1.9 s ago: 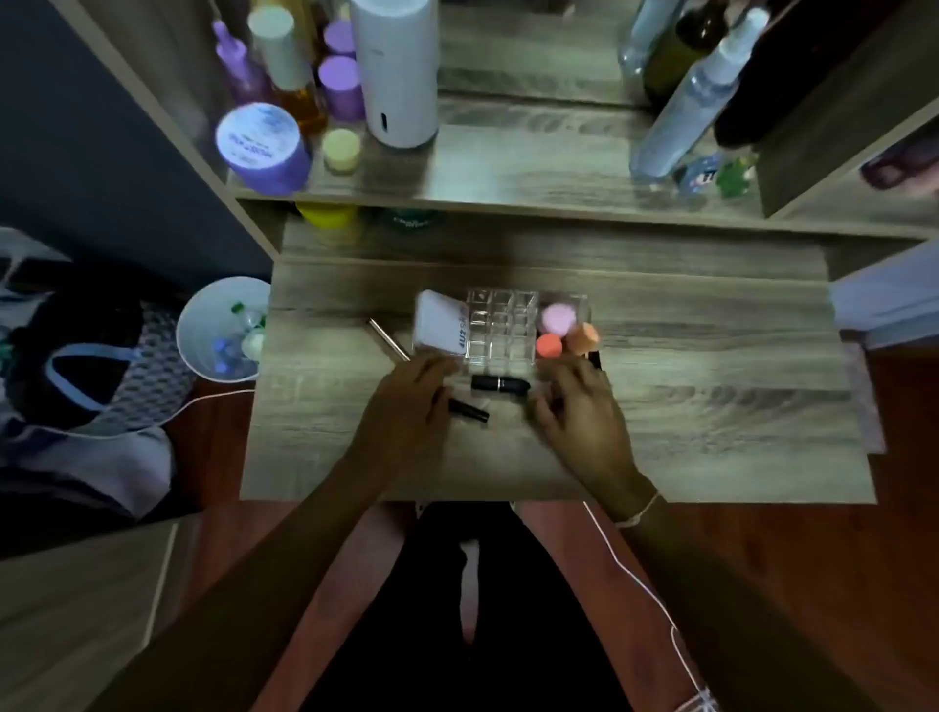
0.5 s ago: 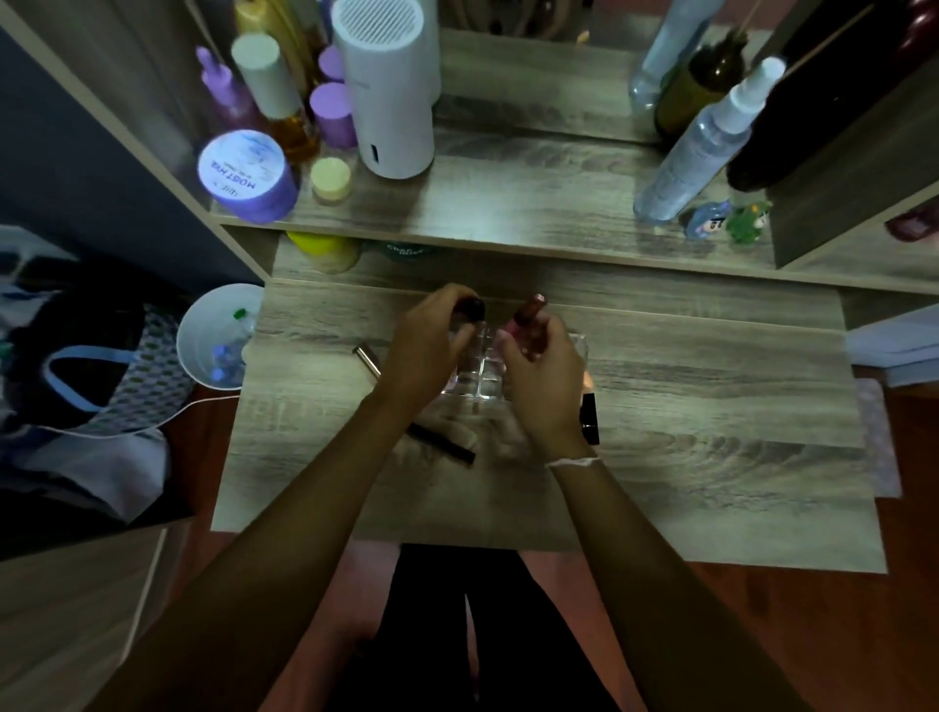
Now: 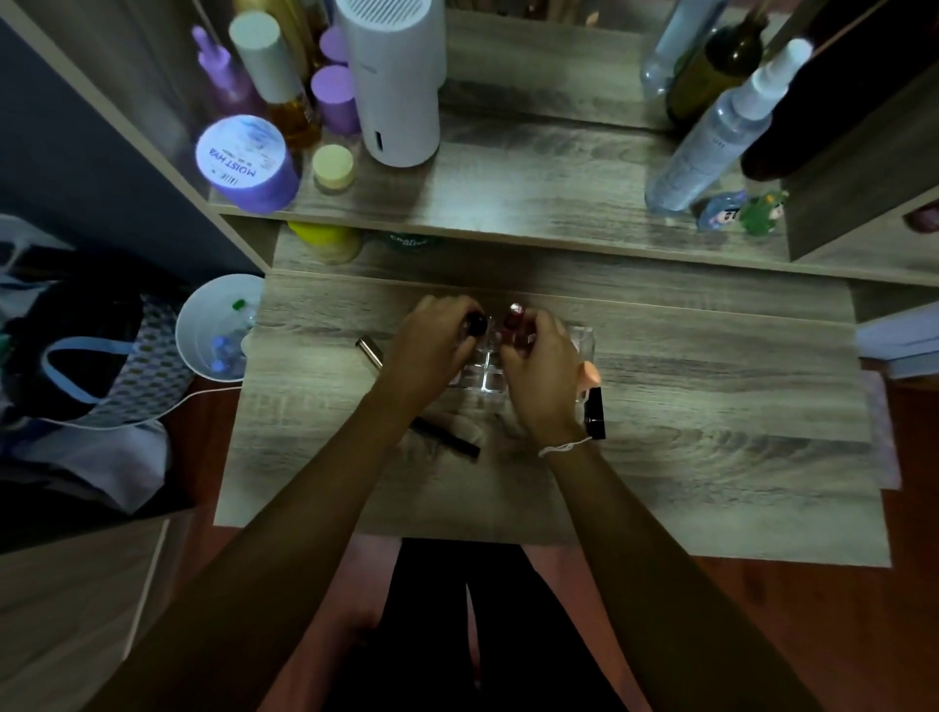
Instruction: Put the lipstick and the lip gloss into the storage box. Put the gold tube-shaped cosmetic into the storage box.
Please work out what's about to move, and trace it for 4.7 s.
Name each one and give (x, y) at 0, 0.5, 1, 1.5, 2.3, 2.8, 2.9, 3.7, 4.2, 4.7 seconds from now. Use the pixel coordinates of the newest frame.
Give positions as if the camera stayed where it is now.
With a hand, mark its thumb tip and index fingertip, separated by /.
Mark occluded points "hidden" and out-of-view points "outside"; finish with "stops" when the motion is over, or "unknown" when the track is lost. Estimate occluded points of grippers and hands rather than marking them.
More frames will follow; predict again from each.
gold cosmetic tube: (373, 355) (373, 355) (373, 355) (373, 369) (372, 387) (370, 389) (366, 388) (497, 314) (541, 298) (545, 305)
black rectangular cosmetic tube: (594, 413) (594, 413) (594, 413) (594, 413) (594, 413) (594, 417) (593, 416) (599, 438) (573, 424) (572, 423)
left hand: (473, 338)/(477, 313) (472, 337)/(473, 312) (477, 336)/(473, 308) (416, 320)/(405, 294) (376, 362)/(337, 359) (373, 367)/(338, 358) (368, 363)/(341, 358) (504, 313)/(493, 284) (549, 308)/(551, 278) (550, 321)/(551, 290)
right hand: (504, 346)/(514, 321) (497, 342)/(509, 327) (503, 334)/(509, 318) (505, 333)/(514, 316) (545, 401)/(545, 402) (573, 420)/(606, 410) (577, 422)/(604, 416) (575, 430)/(570, 417) (543, 420)/(546, 411) (542, 419)/(548, 409)

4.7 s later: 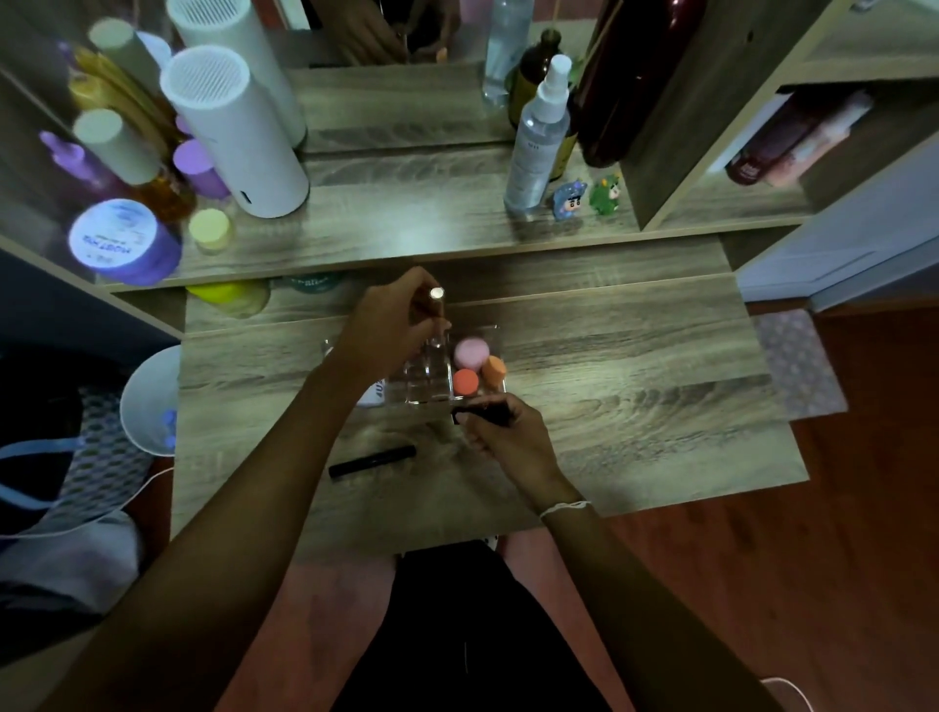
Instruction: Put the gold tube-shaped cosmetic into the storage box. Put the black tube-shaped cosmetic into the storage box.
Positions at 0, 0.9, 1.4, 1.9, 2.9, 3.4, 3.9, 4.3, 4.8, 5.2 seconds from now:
gold cosmetic tube: (439, 313) (433, 333) stops
black rectangular cosmetic tube: (483, 414) (479, 418) (407, 381) (398, 374) (388, 364) stops
slim black cosmetic tube: (373, 462) (373, 462) (373, 462) (373, 462) (364, 463) (418, 448) (434, 426) (446, 372) (424, 353) (433, 356)
left hand: (443, 326)/(438, 298) (436, 347)/(427, 306) (341, 429)/(335, 405) (345, 436)/(326, 399) (292, 453)/(281, 410) (310, 449)/(303, 408) (327, 427)/(319, 393) (334, 429)/(321, 395) stops
right hand: (461, 417)/(465, 407) (465, 424)/(468, 411) (394, 389)/(408, 372) (392, 385)/(393, 359) (382, 466)/(375, 437) (429, 462)/(426, 442) (434, 443)/(442, 437) (430, 395)/(432, 381) (410, 384)/(415, 370) (420, 367)/(425, 367)

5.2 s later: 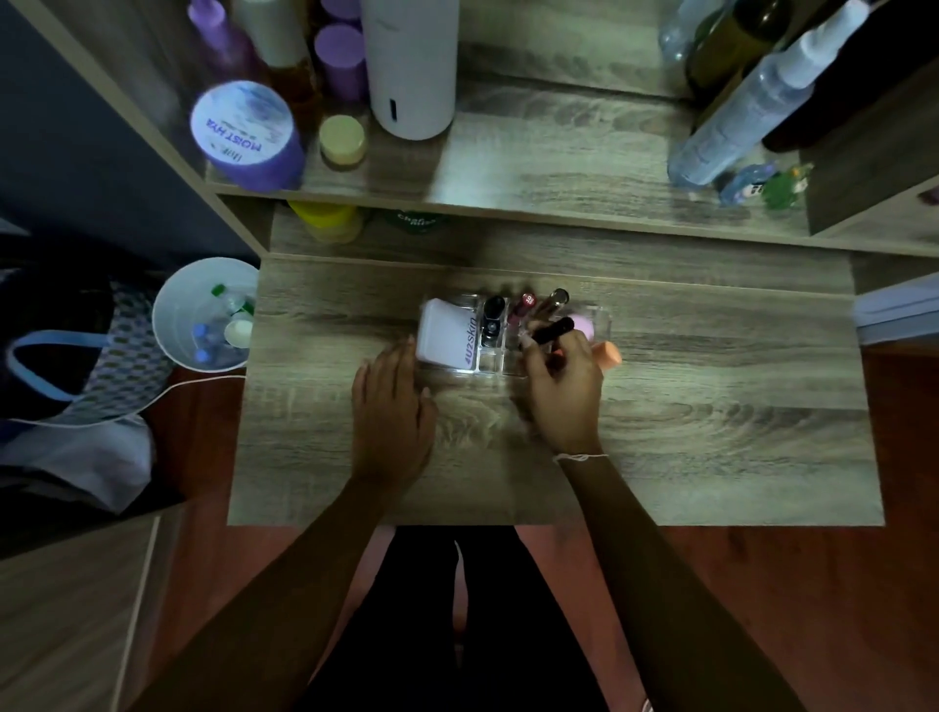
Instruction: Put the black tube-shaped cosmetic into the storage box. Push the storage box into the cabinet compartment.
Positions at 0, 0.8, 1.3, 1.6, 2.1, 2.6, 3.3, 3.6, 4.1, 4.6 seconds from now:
slim black cosmetic tube: (550, 332) (528, 331) (525, 330) (522, 332) (527, 329) stops
left hand: (423, 390)/(407, 343) (429, 391)/(407, 338) (427, 392)/(407, 340) (425, 390)/(406, 341) (462, 367)/(460, 320) (497, 382)/(493, 338) (469, 336)/(464, 276) (442, 374)/(381, 317) (477, 375)/(422, 312) (485, 371)/(435, 315)
right hand: (528, 340)/(531, 340) (516, 344)/(531, 338) (517, 347)/(529, 339) (517, 353)/(530, 331) (568, 377)/(576, 357) (600, 352)/(603, 330) (575, 315)/(582, 267) (571, 408)/(625, 338) (545, 382)/(603, 336) (559, 377)/(617, 335)

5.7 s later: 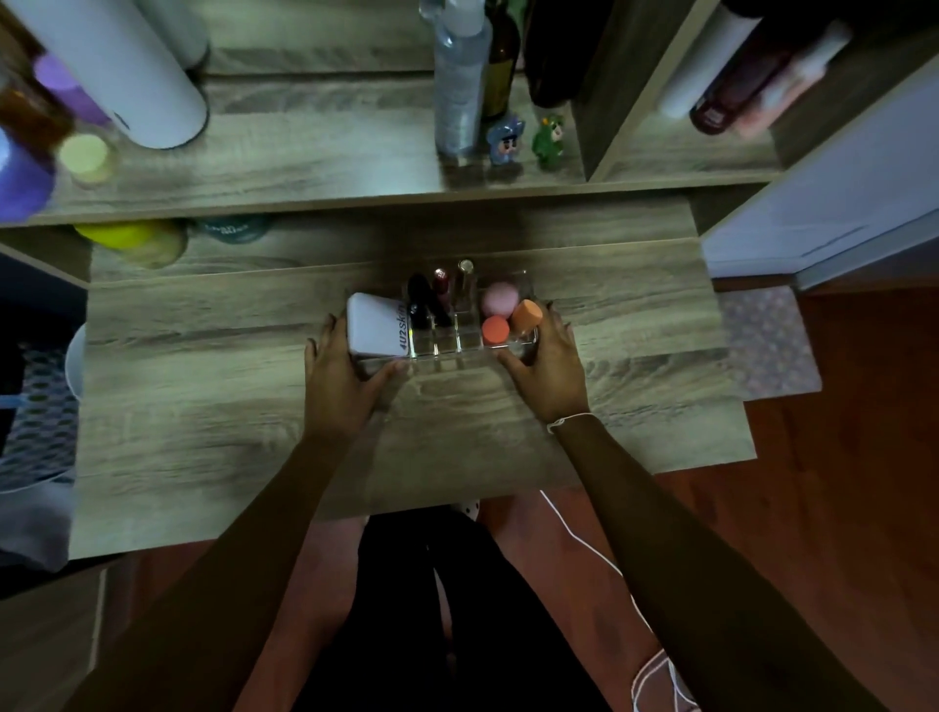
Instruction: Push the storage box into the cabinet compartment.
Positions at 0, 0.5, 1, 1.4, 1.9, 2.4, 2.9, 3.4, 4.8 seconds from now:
short black lipstick: (418, 288) (465, 287) (542, 282) (578, 269) (584, 260) (588, 256) (600, 253) stops
reddish-pink lip gloss: (442, 280) (488, 281) (567, 274) (606, 261) (613, 251) (615, 248) stops
gold cosmetic tube: (465, 283) (511, 284) (590, 272) (626, 260) (633, 249) (634, 246) stops
black rectangular cosmetic tube: (418, 313) (464, 312) (540, 305) (575, 292) (581, 282) (584, 278) stops
slim black cosmetic tube: (439, 310) (488, 309) (567, 297) (605, 282) (616, 270) (622, 266) (648, 265) stops
clear cosmetic storage box: (445, 320) (487, 321) (562, 312) (593, 300) (599, 290) (602, 287) (612, 283) stops
left hand: (405, 358)/(353, 311) (449, 356)/(399, 310) (526, 345)/(473, 303) (559, 331)/(513, 297) (561, 324)/(521, 291) (548, 325)/(512, 281) (597, 302)/(585, 244) (607, 311)/(612, 246) (593, 322)/(588, 257)
right hand: (492, 348)/(531, 303) (535, 349)/(571, 307) (612, 342)/(643, 309) (640, 334)/(675, 303) (646, 322)/(677, 295) (654, 315)/(689, 289) (594, 356)/(646, 324) (594, 357)/(636, 326) (592, 355)/(644, 324)

